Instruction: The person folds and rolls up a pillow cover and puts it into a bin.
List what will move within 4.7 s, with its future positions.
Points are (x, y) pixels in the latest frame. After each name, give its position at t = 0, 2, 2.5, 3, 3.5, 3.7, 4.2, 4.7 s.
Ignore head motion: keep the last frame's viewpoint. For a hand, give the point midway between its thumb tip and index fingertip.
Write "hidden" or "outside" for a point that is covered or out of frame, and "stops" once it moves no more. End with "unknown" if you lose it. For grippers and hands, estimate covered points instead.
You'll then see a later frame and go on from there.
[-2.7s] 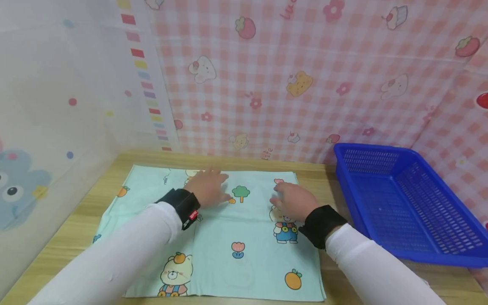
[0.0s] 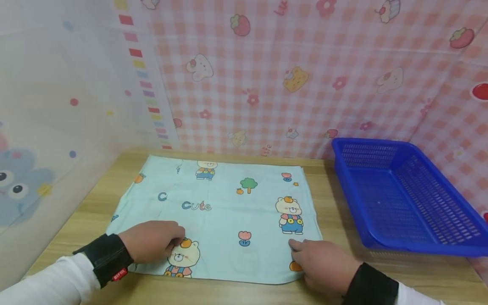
mint cartoon-print pillow cover: (217, 215) (218, 213) (219, 209) (223, 206) (224, 207) (223, 204) (217, 205) (212, 202)
right hand: (297, 259) (307, 258) (314, 250) (326, 248) (327, 248) (325, 246) (318, 236) (327, 213)

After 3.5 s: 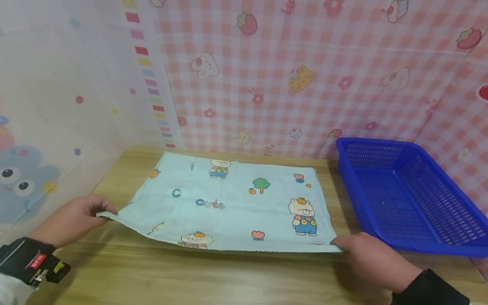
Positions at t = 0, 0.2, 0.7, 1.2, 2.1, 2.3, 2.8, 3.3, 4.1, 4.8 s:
mint cartoon-print pillow cover: (229, 206) (227, 203) (222, 204) (217, 200) (214, 209) (214, 209) (214, 209) (214, 209) (216, 211) (217, 214)
left hand: (119, 214) (118, 208) (106, 197) (95, 183) (102, 181) (106, 177) (108, 177) (110, 176) (119, 171) (126, 171)
right hand: (332, 247) (329, 245) (323, 235) (332, 213) (323, 188) (320, 186) (320, 183) (318, 182) (314, 183) (311, 187)

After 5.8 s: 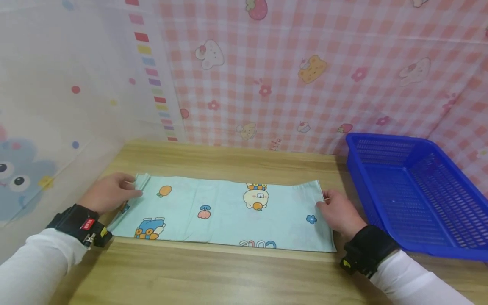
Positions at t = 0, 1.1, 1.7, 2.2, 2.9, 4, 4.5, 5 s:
mint cartoon-print pillow cover: (223, 212) (223, 212) (223, 212) (226, 209) (231, 204) (245, 194) (251, 191) (253, 191)
left hand: (143, 184) (145, 201) (130, 201) (130, 209) (141, 210) (160, 209) (169, 208) (171, 203)
right hand: (315, 198) (295, 219) (291, 225) (292, 217) (289, 206) (288, 191) (294, 190) (296, 192)

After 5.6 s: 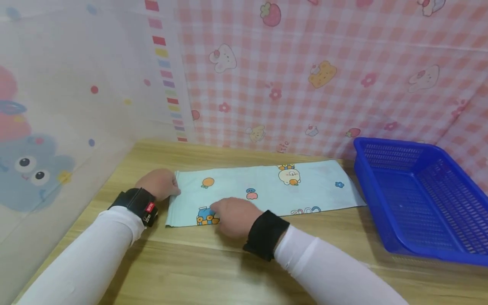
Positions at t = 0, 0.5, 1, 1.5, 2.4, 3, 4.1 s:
left hand: (179, 192) (176, 186) (176, 181) (174, 179) (182, 171) (186, 172) (183, 180)
right hand: (219, 217) (188, 228) (172, 227) (175, 220) (185, 213) (187, 216) (175, 214)

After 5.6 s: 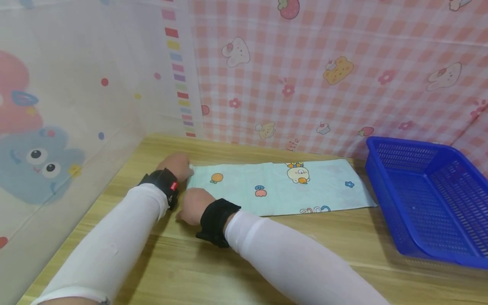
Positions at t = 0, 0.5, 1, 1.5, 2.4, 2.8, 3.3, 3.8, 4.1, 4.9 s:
left hand: (190, 172) (189, 171) (198, 168) (198, 170) (193, 172) (194, 170) (196, 172) (196, 172) (197, 173) (202, 170)
right hand: (186, 214) (192, 209) (198, 215) (201, 217) (193, 219) (193, 216) (198, 215) (204, 216) (206, 215) (201, 218)

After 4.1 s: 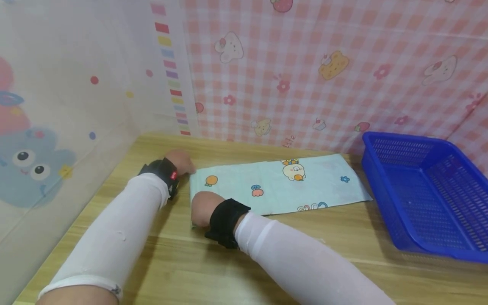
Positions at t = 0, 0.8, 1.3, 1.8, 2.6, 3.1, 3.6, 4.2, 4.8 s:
left hand: (192, 172) (198, 169) (194, 173) (196, 175) (197, 175) (202, 176) stops
right hand: (201, 214) (196, 217) (201, 217) (206, 219) (203, 221) (204, 221) (208, 221) (214, 221) (209, 221)

